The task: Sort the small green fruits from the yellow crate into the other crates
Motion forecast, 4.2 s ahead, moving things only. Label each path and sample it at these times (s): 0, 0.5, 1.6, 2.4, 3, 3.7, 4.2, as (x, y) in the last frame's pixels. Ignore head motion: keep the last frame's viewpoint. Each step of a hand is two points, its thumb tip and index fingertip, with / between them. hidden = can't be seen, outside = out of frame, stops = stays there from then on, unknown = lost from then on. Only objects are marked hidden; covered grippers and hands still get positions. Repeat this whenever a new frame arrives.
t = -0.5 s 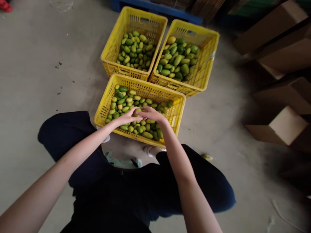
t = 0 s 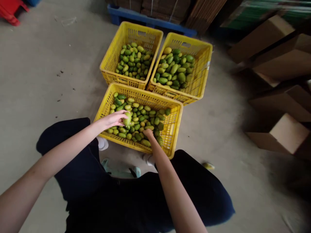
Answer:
light yellow-green mango: (127, 118) (134, 118) (137, 105) (141, 104) (146, 108) stops
yellow-green mango: hidden (143, 129) (163, 112) (159, 111) (163, 110) (161, 112) (162, 107)
left hand: (127, 117)/(131, 113) (133, 116)/(134, 114) (132, 92)/(142, 107) (146, 112)/(143, 98) (150, 116)/(144, 103) (146, 110)/(149, 98) (149, 112)/(151, 99)
right hand: (139, 132)/(141, 131) (139, 131)/(141, 129) (153, 117)/(160, 103) (149, 116)/(158, 101) (152, 114)/(163, 101) (151, 115)/(167, 108) (156, 114)/(164, 101)

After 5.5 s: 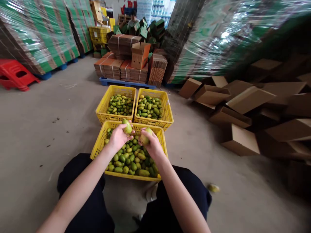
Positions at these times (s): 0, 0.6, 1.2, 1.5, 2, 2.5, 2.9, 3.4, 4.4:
light yellow-green mango: (127, 127) (129, 136) (133, 141) (124, 132) (128, 138) (122, 134) (129, 136) stops
yellow-green mango: (146, 135) (139, 140) (138, 133) (143, 133) (139, 137) (140, 140) (141, 140) (145, 141) (144, 140)
left hand: (128, 124)/(130, 123) (129, 128)/(134, 132) (131, 133)/(135, 131) (121, 122)/(129, 125) (129, 129)/(133, 135) (122, 125)/(124, 127) (128, 127)/(132, 129) (128, 125)/(131, 129) (126, 131)/(132, 128)
right hand: (143, 131)/(144, 130) (142, 132)/(138, 131) (135, 134)/(135, 128) (138, 136)/(142, 128) (135, 141)/(136, 132) (140, 133)/(137, 133) (141, 130)/(139, 133) (143, 129)/(142, 133) (147, 137)/(145, 133)

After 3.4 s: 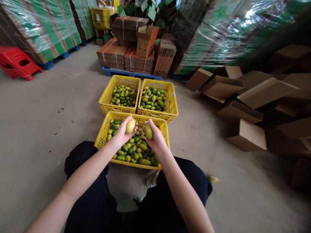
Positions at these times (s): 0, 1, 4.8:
light yellow-green mango: (130, 126) (132, 126) (120, 125)
left hand: (132, 116)/(135, 120) (130, 121)/(136, 118) (122, 121)/(126, 121)
right hand: (147, 120)/(145, 123) (151, 127)/(148, 123) unknown

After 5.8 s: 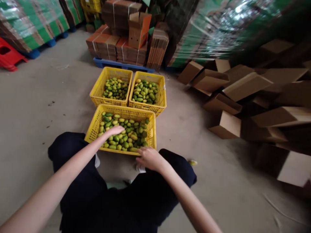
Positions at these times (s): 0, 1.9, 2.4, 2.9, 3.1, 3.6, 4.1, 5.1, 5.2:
dark green mango: hidden (142, 118) (144, 107) (139, 105) (136, 106) (136, 106) (136, 108) (143, 110) (142, 110)
bright green mango: hidden hidden (128, 100) (120, 95) (116, 94) (128, 104) (128, 106) (116, 106) (117, 106)
left hand: (127, 125)/(125, 123) (117, 128)/(115, 127) (128, 104)/(128, 97) (122, 101)/(120, 94) (119, 98)/(115, 92) (129, 109)/(127, 102) (127, 107)/(127, 104) (118, 95)/(121, 103) (117, 95)/(123, 103)
right hand: (137, 157)/(137, 156) (140, 120)/(142, 115) (139, 110)/(146, 103) (133, 109)/(139, 101) (131, 109)/(137, 101) (131, 110)/(139, 102) (135, 106)/(139, 105) (146, 100)/(141, 106) (145, 99)/(140, 106)

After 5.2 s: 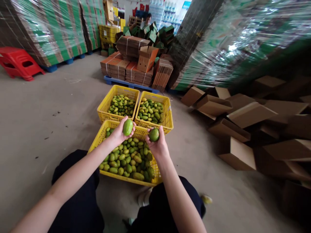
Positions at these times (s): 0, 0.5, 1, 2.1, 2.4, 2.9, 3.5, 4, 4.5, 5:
dark green mango: (154, 135) (150, 136) (152, 135) (147, 134) (153, 126) (150, 126) (148, 125) (147, 126) (146, 127) (149, 126)
bright green mango: (128, 127) (129, 128) (127, 128) (134, 128) (138, 125) (137, 122) (134, 121) (134, 120) (132, 121) (136, 121)
left hand: (129, 116)/(134, 125) (129, 123)/(131, 124) (129, 120)/(131, 120) (133, 125)/(135, 126) (142, 131)/(137, 119) (136, 125)/(136, 116) (134, 122)/(134, 119) (132, 120)/(132, 117) (135, 123)/(136, 121) (134, 122)/(135, 119)
right hand: (158, 124)/(152, 130) (151, 129)/(148, 134) (155, 130)/(153, 125) (150, 130)/(146, 129) (145, 131)/(156, 120) (147, 131)/(154, 123) (151, 126)/(150, 122) (151, 127)/(149, 126) (149, 126)/(145, 125) (147, 129)/(150, 124)

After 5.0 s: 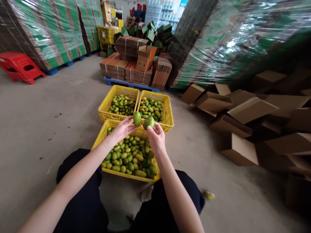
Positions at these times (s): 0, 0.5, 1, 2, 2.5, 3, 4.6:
dark green mango: (149, 123) (151, 123) (153, 134) hidden hidden hidden hidden
bright green mango: (137, 118) (135, 119) (137, 151) hidden hidden hidden hidden
left hand: (135, 120)/(135, 117) (131, 119)/(136, 120) (136, 155)/(132, 153) (120, 148)/(120, 143) (116, 144)/(116, 138) (113, 137)/(112, 133) (100, 140)/(101, 133)
right hand: (148, 126)/(151, 122) (155, 124)/(149, 123) (154, 129)/(150, 132) (134, 167)/(137, 167) (162, 137)/(164, 137) unknown

